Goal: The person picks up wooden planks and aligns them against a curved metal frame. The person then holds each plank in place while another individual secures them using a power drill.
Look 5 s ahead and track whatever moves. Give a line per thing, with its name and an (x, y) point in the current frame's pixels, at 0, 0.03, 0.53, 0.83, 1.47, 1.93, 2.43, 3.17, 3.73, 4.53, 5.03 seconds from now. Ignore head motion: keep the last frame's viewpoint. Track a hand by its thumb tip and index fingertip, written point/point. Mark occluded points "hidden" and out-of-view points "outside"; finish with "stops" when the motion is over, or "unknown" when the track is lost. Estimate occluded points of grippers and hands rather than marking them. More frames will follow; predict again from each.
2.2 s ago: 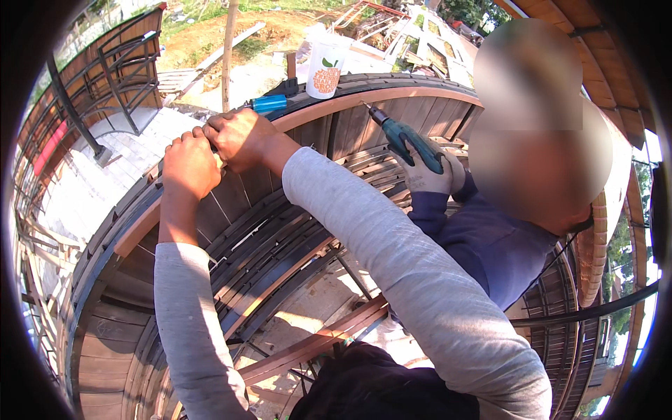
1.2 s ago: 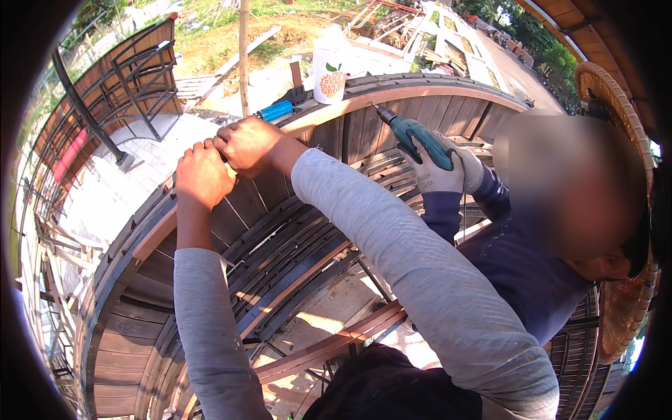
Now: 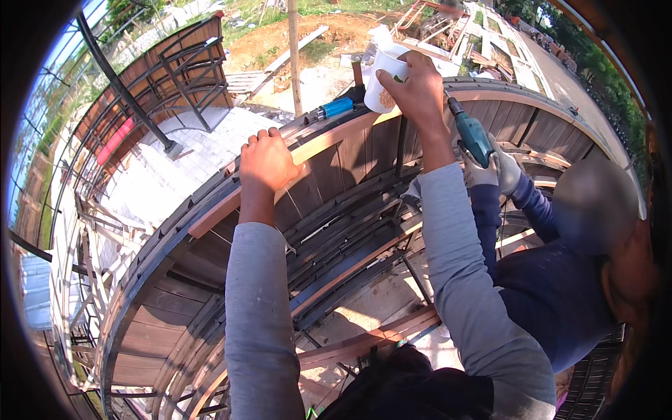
white plastic cup: (385, 82) (387, 88) (342, 261) (335, 288) (304, 240) (311, 249) (303, 241) (366, 328) (420, 351) (392, 382) (383, 389)
left hand: (299, 164)/(271, 137) (299, 164)/(271, 137) (301, 159)/(271, 135) (299, 158)/(271, 136) (302, 161)/(271, 134) (297, 164)/(271, 136) (299, 164)/(271, 137) (300, 162)/(270, 134) (358, 309)/(329, 294) (380, 399)/(381, 384) (382, 398)/(384, 383)
right hand: (379, 78)/(398, 60) (382, 81)/(402, 62) (338, 277)/(350, 233) (334, 306)/(338, 270) (300, 259)/(314, 218) (307, 265)/(327, 223) (307, 262)/(321, 227) (376, 357)/(382, 324) (431, 372)/(444, 352) (422, 388)/(410, 373) (421, 383)/(407, 364)

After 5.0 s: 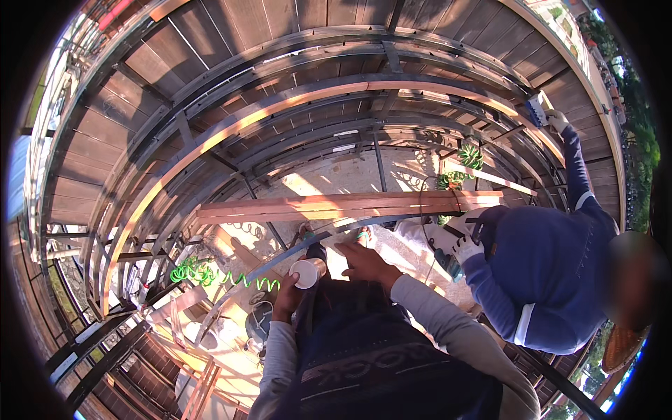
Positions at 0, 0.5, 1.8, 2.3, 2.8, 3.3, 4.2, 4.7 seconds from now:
white plastic cup: (307, 273) (267, 268) (238, 263) (238, 263) (238, 263) hidden hidden hidden
long thin wooden plank: (346, 207) (346, 207) (338, 224) (348, 227) (356, 233) (334, 229) (316, 155) (339, 117)
long thin wooden plank: (346, 198) (346, 198) (327, 207) (337, 178) (353, 172) (353, 172) (353, 172) hidden
left hand: (294, 273)/(305, 258) (245, 275)/(253, 266) (303, 310)/(299, 312) (294, 311)/(289, 310) (269, 293)/(261, 291) (264, 257)/(238, 228) (210, 233)/(198, 220) (249, 176)/(231, 168)
right hand: (344, 275)/(336, 244) (351, 255)/(348, 232) (358, 209)/(349, 199) (339, 206)/(338, 195) (346, 220)/(345, 217) (320, 240)/(322, 230) (292, 195)/(297, 183) (337, 137)/(336, 127)

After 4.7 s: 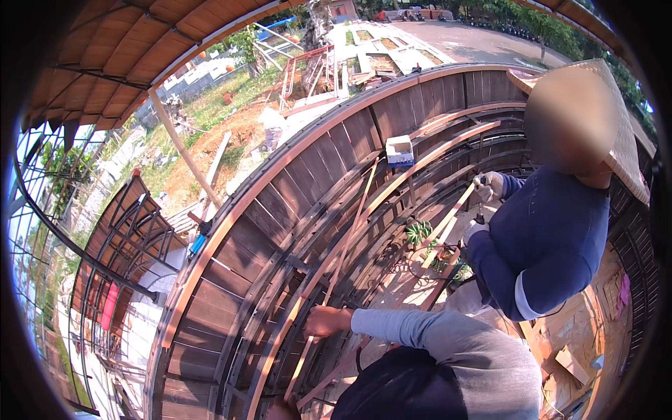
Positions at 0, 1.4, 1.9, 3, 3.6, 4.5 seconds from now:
long thin wooden plank: (320, 315) (300, 289) (299, 274) (313, 270) (309, 273) (299, 313)
left hand: (293, 396)/(281, 399) (264, 344)/(257, 351) (260, 322)/(253, 330) (264, 335)/(257, 343) (271, 322)/(266, 329) (293, 327)/(286, 333)
right hand: (315, 341)/(310, 336) (366, 324)/(358, 312) (375, 319)/(368, 306) (377, 317)/(370, 304) (380, 317)/(374, 304) (373, 308)/(365, 299)

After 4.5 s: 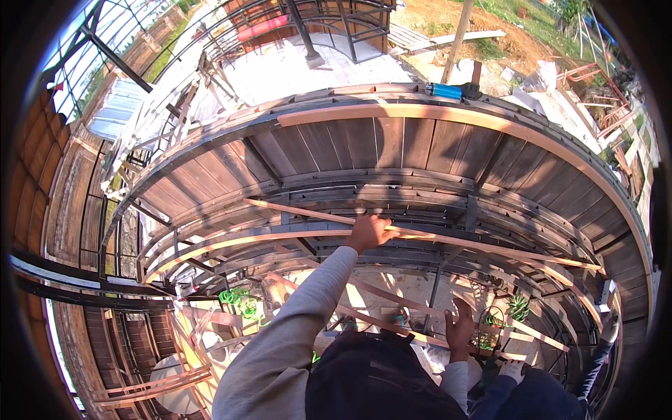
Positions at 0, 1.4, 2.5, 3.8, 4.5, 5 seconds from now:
long thin wooden plank: (415, 234) (463, 235) (452, 208) (431, 208) (399, 221) (423, 214)
left hand: (397, 235)/(385, 228) (377, 218)/(363, 211) (415, 200)/(416, 168) (426, 220)/(416, 186) (346, 215)/(331, 211) (409, 230)/(399, 187)
right hand: (447, 314)/(455, 302) (456, 237)/(482, 206) (465, 216)/(491, 191) (471, 225)/(494, 208) (470, 241)/(496, 230) (474, 231)/(498, 215)

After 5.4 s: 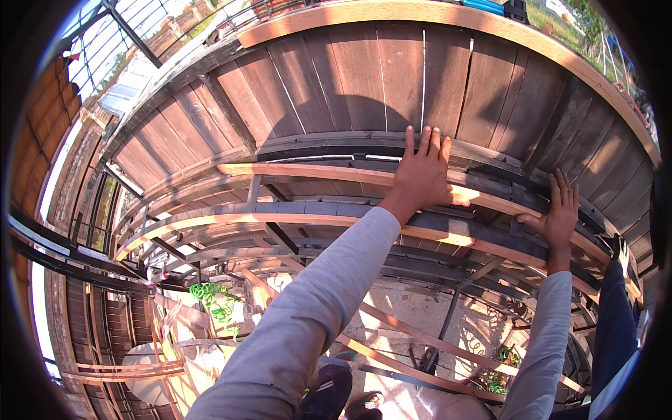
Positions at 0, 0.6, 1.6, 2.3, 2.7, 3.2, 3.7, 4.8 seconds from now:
long thin wooden plank: (478, 198) (477, 179) (485, 175) (493, 177) stops
left hand: (465, 201)/(445, 135) (463, 185)/(438, 148) (459, 177)/(440, 146) (456, 172)/(438, 142) (456, 172)/(439, 139) (448, 169)/(434, 138) (447, 170)/(432, 138) (450, 176)/(430, 141)
right hand: (520, 218)/(554, 175) (520, 197)/(550, 183) (521, 190)/(547, 179) (518, 190)/(544, 177) stops

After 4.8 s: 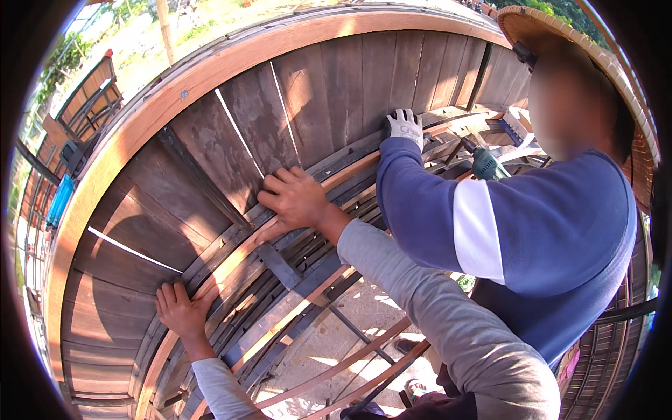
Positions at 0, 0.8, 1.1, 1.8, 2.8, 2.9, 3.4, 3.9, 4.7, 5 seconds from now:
left hand: (216, 285)/(178, 285) (207, 283)/(180, 283) (207, 285)/(180, 282) (201, 286)/(180, 282) (198, 286)/(179, 281) (198, 286)/(179, 282) (202, 285)/(180, 285) (204, 285)/(178, 282) (199, 291)/(180, 282) (187, 290)/(180, 281)

